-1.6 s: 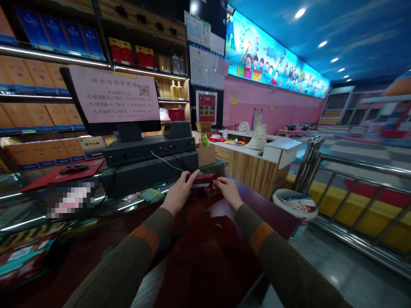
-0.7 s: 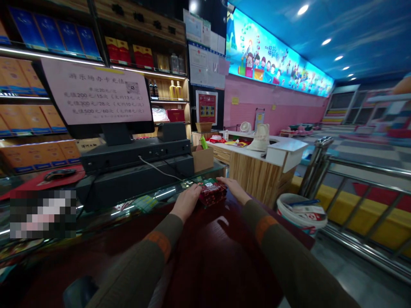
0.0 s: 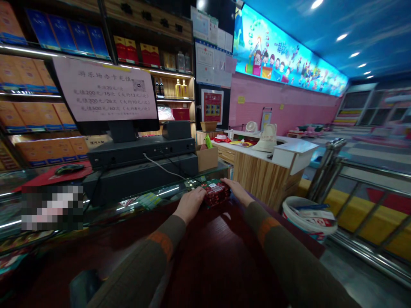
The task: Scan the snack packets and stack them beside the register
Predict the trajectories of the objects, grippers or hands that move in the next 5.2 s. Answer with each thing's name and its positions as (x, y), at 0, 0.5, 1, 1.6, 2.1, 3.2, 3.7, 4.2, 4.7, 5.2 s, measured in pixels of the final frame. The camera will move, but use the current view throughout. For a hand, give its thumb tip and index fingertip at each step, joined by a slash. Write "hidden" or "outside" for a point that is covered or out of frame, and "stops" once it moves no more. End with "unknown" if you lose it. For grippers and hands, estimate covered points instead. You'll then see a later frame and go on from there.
dark red and pink snack packet: (215, 187) (212, 188) (207, 193) stops
red and teal snack packet: outside outside outside outside outside (28, 258) (30, 256) (38, 254) (50, 247) (90, 227)
left hand: (204, 196)/(206, 197) (196, 199)/(200, 199) (166, 205)/(172, 201) (87, 234)/(101, 223) outside/(22, 258) outside outside outside outside (24, 275)/(39, 240)
right hand: (223, 178)/(219, 180) (224, 181)/(220, 180) (209, 189)/(206, 187) (154, 212)/(154, 211) (103, 234)/(104, 234) outside outside (16, 287)/(4, 278) (31, 276)/(15, 265) (80, 249)/(79, 225)

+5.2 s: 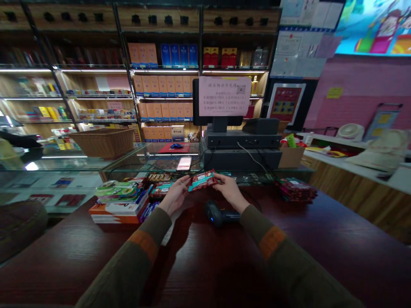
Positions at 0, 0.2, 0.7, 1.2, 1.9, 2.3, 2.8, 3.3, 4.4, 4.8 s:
red and teal snack packet: (202, 181) (208, 181) (212, 185) (209, 192) (205, 187) (210, 185) (207, 186) (206, 188) (200, 187) (200, 188)
left hand: (189, 188)/(190, 176) (193, 194)/(195, 177) (199, 191)/(200, 189) (196, 187)/(196, 187) (194, 183)/(192, 184) (200, 188)/(194, 175) (201, 197)/(196, 174) (199, 198)/(198, 178) (195, 197)/(195, 178) (194, 197)/(194, 178)
right hand: (213, 186)/(209, 174) (220, 189)/(217, 177) (224, 190)/(221, 182) (220, 188)/(217, 189) (217, 189)/(216, 187) (221, 184)/(222, 186) (218, 184)/(219, 187) (217, 185)/(218, 187) (230, 208)/(227, 205) (230, 224)/(223, 205)

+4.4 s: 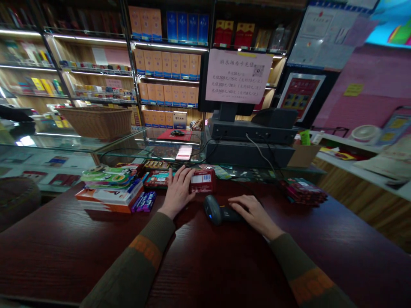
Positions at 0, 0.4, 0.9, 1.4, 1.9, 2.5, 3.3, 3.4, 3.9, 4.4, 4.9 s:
black handheld barcode scanner: (220, 212) (220, 212) (222, 203) (224, 200) (225, 202) (218, 212) stops
left hand: (193, 190)/(195, 170) (192, 190)/(194, 170) (190, 188)/(192, 169) (190, 188)/(193, 169) (190, 187)/(193, 169) (190, 186)/(191, 168) (191, 187)/(194, 169) (191, 187)/(195, 169) (191, 186)/(195, 168) (187, 182)/(186, 165) (187, 181)/(191, 180)
right hand: (232, 206)/(228, 202) (229, 223)/(224, 202) (233, 214)/(226, 197) (235, 210)/(228, 196) (234, 212)/(227, 196) (225, 224)/(220, 203) (218, 183)/(216, 176) (216, 182)/(214, 176) (214, 180)/(217, 180) (214, 178)/(216, 180) (221, 180)/(217, 180)

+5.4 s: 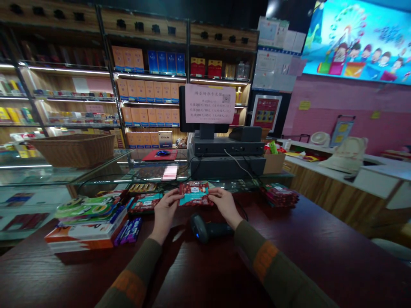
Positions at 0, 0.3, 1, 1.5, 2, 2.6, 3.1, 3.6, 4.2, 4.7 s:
red and teal snack packet: (195, 194) (202, 193) (227, 190) (258, 187) (275, 184) (277, 187) stops
left hand: (178, 199)/(183, 197) (188, 197)/(192, 195) (212, 198)/(221, 189) (250, 199)/(254, 187) (272, 195)/(273, 186) (274, 196)/(278, 192) (273, 199)/(274, 186) (252, 196)/(254, 189) (196, 199)/(203, 193) (158, 200)/(164, 195)
right hand: (208, 196)/(207, 193) (217, 194)/(216, 190) (245, 192)/(241, 185) (275, 189)/(269, 182) (291, 184)/(283, 179) (290, 185)/(282, 182) (293, 184)/(287, 179) (281, 183)/(274, 178) (237, 191)/(231, 188) (201, 195)/(197, 194)

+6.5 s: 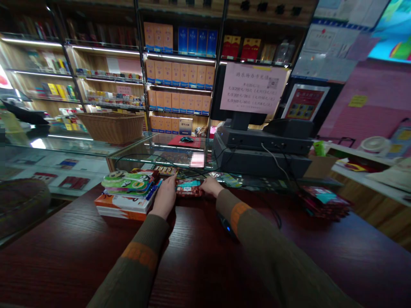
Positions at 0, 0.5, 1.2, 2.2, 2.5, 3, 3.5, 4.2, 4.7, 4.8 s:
red and teal snack packet: (189, 186) (193, 187) (209, 182) (223, 185) (221, 185) (223, 186) (220, 187) (218, 189) (213, 187) (212, 186)
left hand: (171, 186)/(177, 175) (175, 191)/(183, 186) (187, 192)/(197, 180) (213, 182)/(212, 183) (213, 182)/(210, 179) (214, 197)/(214, 170) (214, 198)/(214, 174) (211, 200)/(215, 177) (206, 198)/(210, 177) (205, 198)/(208, 177)
right hand: (198, 191)/(200, 190) (205, 191)/(206, 193) (223, 183)/(223, 181) (245, 184)/(241, 186) (242, 183)/(238, 184) (240, 182)/(237, 184) (238, 182)/(234, 183) (236, 183)/(232, 183) (242, 192)/(237, 187) (243, 196)/(238, 191)

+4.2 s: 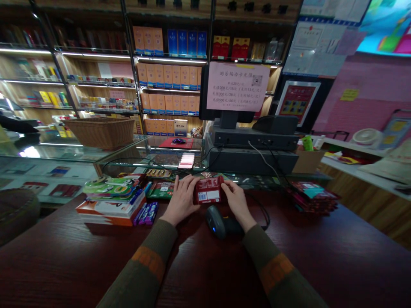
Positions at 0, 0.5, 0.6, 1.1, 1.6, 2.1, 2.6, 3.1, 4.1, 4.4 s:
red and teal snack packet: (207, 190) (203, 188) (201, 187) (199, 188) (197, 188) (199, 187) (200, 188) (199, 189) (204, 187) (206, 188)
black handheld barcode scanner: (222, 224) (222, 224) (222, 224) (223, 223) (224, 221) (223, 214) (220, 216) (223, 219) stops
right hand: (222, 183)/(219, 183) (227, 191)/(224, 186) (229, 196)/(225, 190) (230, 231)/(226, 206) (230, 234)/(225, 215) (232, 226)/(224, 208) (230, 227)/(222, 210) (232, 231)/(223, 210) (233, 200)/(229, 194) (225, 187)/(222, 182)

